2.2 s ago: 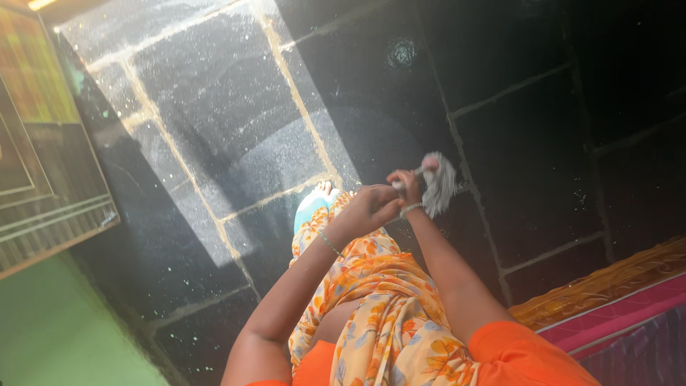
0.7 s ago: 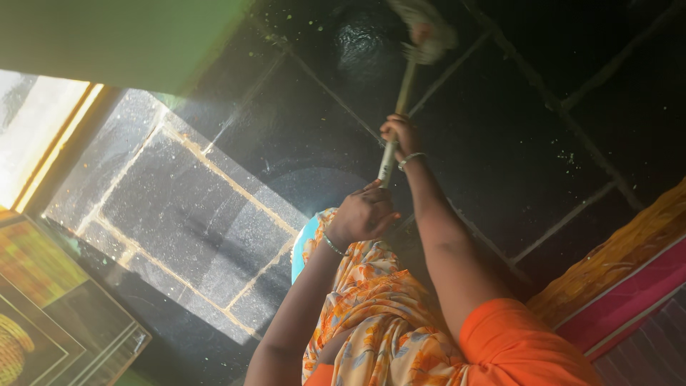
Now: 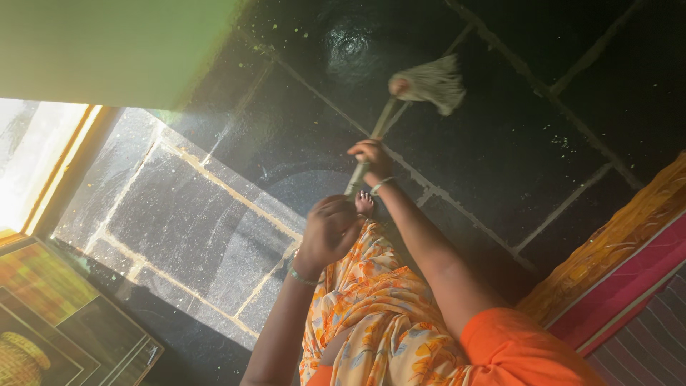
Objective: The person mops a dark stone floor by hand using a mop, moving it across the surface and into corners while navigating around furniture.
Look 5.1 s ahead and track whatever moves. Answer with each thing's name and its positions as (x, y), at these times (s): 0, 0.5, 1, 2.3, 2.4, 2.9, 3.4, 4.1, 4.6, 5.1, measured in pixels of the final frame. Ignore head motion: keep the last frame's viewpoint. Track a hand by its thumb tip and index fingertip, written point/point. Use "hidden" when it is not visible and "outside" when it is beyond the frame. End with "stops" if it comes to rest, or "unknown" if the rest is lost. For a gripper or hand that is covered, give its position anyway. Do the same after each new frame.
string mop with pale handle: (386, 116) (316, 145) (448, 114) (472, 153) (454, 140) (405, 161) (449, 226) (349, 251) (203, 265) (222, 314)
left hand: (360, 222)/(358, 222) (242, 259)/(260, 255) (372, 184)/(382, 181) (430, 228)/(427, 225) (415, 227)/(413, 226) (387, 243)/(379, 246) (395, 253)/(394, 263) (295, 319)/(297, 312) outside outside
right hand: (357, 157)/(352, 153) (288, 193)/(282, 193) (399, 150)/(395, 147) (418, 173)/(416, 173) (404, 168)/(401, 168) (368, 188)/(362, 186) (407, 231)/(405, 226) (334, 245)/(334, 246) (238, 265)/(229, 267) (243, 299)/(240, 300)

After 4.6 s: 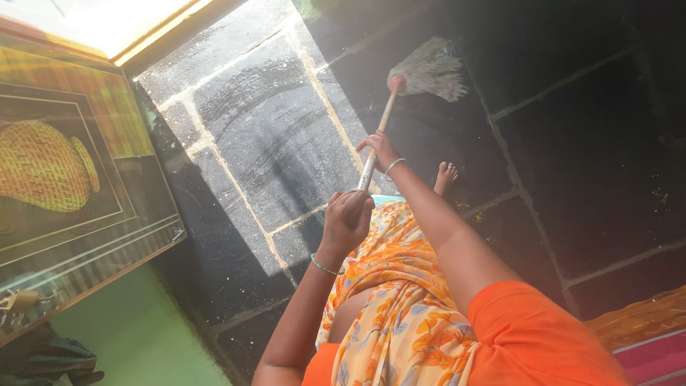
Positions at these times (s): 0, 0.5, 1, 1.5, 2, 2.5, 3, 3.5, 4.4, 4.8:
string mop with pale handle: (387, 113) (384, 169) (476, 272) (488, 379) (439, 352) (319, 278) (285, 330) (310, 380) (130, 334) outside
left hand: (372, 201)/(369, 205) (345, 233)/(350, 239) (438, 294)/(434, 297) outside outside outside outside outside outside outside
right hand: (367, 152)/(361, 149) (360, 186)/(358, 185) (425, 254)/(432, 251) (446, 344)/(449, 338) (402, 327)/(405, 319) (339, 279)/(329, 268) (294, 329)/(294, 322) (297, 357)/(302, 346) (190, 330)/(182, 330) (174, 385)/outside

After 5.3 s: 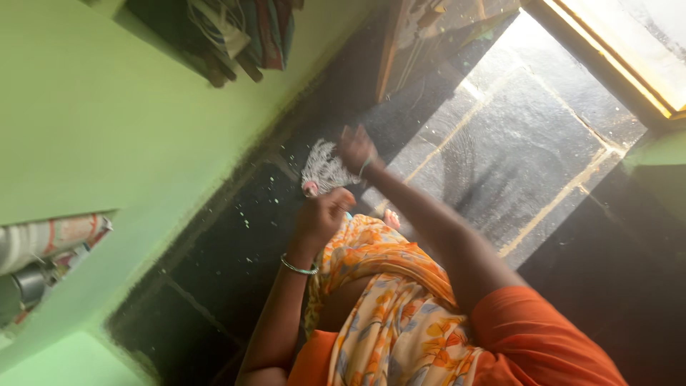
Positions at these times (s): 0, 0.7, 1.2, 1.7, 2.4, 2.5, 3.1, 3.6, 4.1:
string mop with pale handle: (313, 189) (248, 181) (238, 172) (249, 160) (318, 57) (333, 23) outside (429, 7) (365, 32)
wooden door with pot design: (434, 38) (434, 6) (484, 38) (525, 52) (551, 57) stops
left hand: (347, 199)/(350, 202) (220, 137)/(232, 147) (212, 113)/(219, 126) (248, 115)/(250, 131) (359, 34)/(358, 40) (382, 25)/(377, 32) (422, 56)/(421, 49) (406, 30)/(405, 29) (400, 66)/(388, 68)
right hand: (341, 157)/(341, 131) outside (465, 38)/(471, 35) (449, 101)/(452, 100) (327, 97)/(325, 104) (339, 62)/(336, 69) (430, 37)/(427, 38) (417, 43)/(411, 48) (371, 93)/(364, 83)

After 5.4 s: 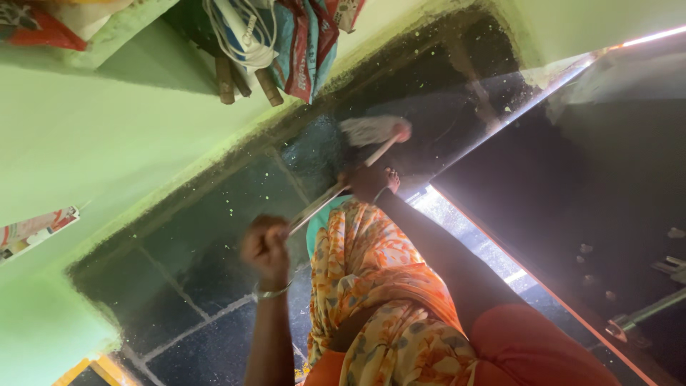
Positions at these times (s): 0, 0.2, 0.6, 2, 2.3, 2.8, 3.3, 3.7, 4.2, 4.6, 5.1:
string mop with pale handle: (370, 161) (447, 131) (474, 145) (365, 264) (322, 269) (314, 308) (382, 376) outside outside (285, 341) (174, 314)
left hand: (275, 229)/(280, 231) (385, 192)/(387, 187) (415, 197)/(421, 196) (317, 336)/(320, 336) (278, 355)/(281, 356) outside outside outside outside outside outside/(121, 385)
right hand: (354, 188)/(346, 185) (421, 157)/(418, 152) (441, 167)/(440, 161) (343, 257)/(343, 250) (312, 259)/(308, 252) (301, 295)/(291, 291) (355, 341)/(355, 336) (376, 381)/(381, 373) (347, 373)/(349, 365) (276, 323)/(271, 314) (177, 308)/(172, 300)

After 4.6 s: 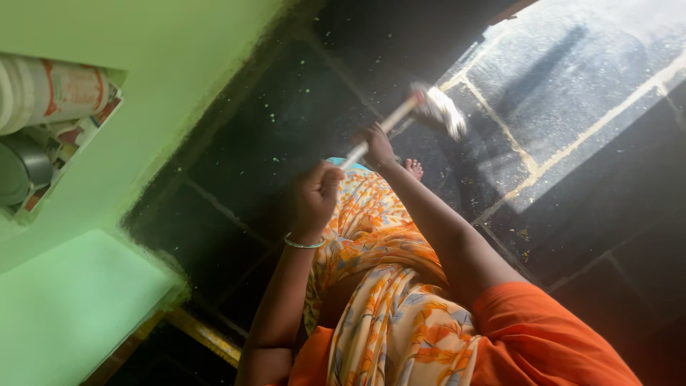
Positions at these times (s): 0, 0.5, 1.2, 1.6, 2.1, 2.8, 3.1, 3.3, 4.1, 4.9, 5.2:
string mop with pale handle: (393, 119) (261, 89) (377, 172) (454, 280) (435, 324) (311, 205) (197, 194) (186, 197) (335, 226) (423, 335) (407, 335)
left hand: (339, 169)/(341, 178) (212, 144)/(224, 148) (320, 172)/(312, 183) (445, 274)/(428, 273) (432, 344)/(416, 332) (257, 297)/(256, 297) (170, 280)/(171, 283) (134, 272)/(138, 276) (248, 256)/(249, 263) (403, 350)/(392, 344) (387, 361)/(373, 353)
right hand: (364, 152)/(357, 140) (256, 126)/(249, 114) (340, 172)/(348, 158) (419, 251)/(427, 245) (404, 280)/(405, 280) (295, 218)/(289, 215) (208, 215)/(198, 211) (190, 217)/(185, 214) (305, 222)/(303, 211) (388, 300)/(394, 299) (379, 297)/(381, 295)

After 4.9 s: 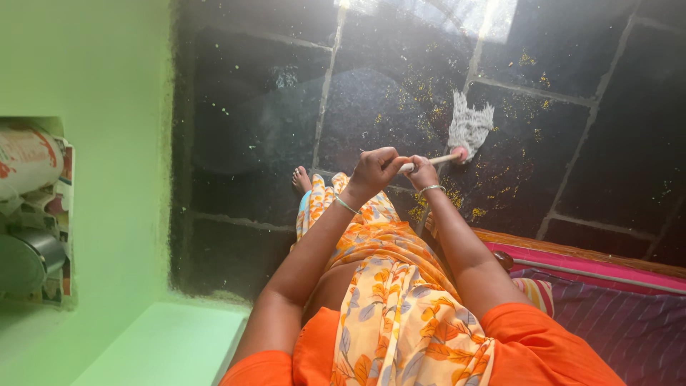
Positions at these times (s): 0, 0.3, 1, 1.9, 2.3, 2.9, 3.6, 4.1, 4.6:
string mop with pale handle: (441, 160) (425, 170) (251, 174) (194, 195) (285, 150) (376, 175) (274, 215) (338, 205) (462, 139)
left hand: (405, 158)/(394, 165) (393, 176)/(378, 183) (216, 261)/(221, 266) (115, 270)/(130, 277) (231, 195)/(231, 210) (329, 203)/(319, 214) (201, 270)/(205, 279) (220, 247)/(230, 258) (413, 163)/(412, 171)
right hand: (401, 168)/(407, 164) (392, 174)/(393, 172) (268, 201)/(262, 203) (200, 226)/(194, 217) (282, 167)/(278, 161) (350, 184)/(353, 183) (257, 227)/(257, 222) (299, 225)/(294, 219) (418, 148)/(414, 144)

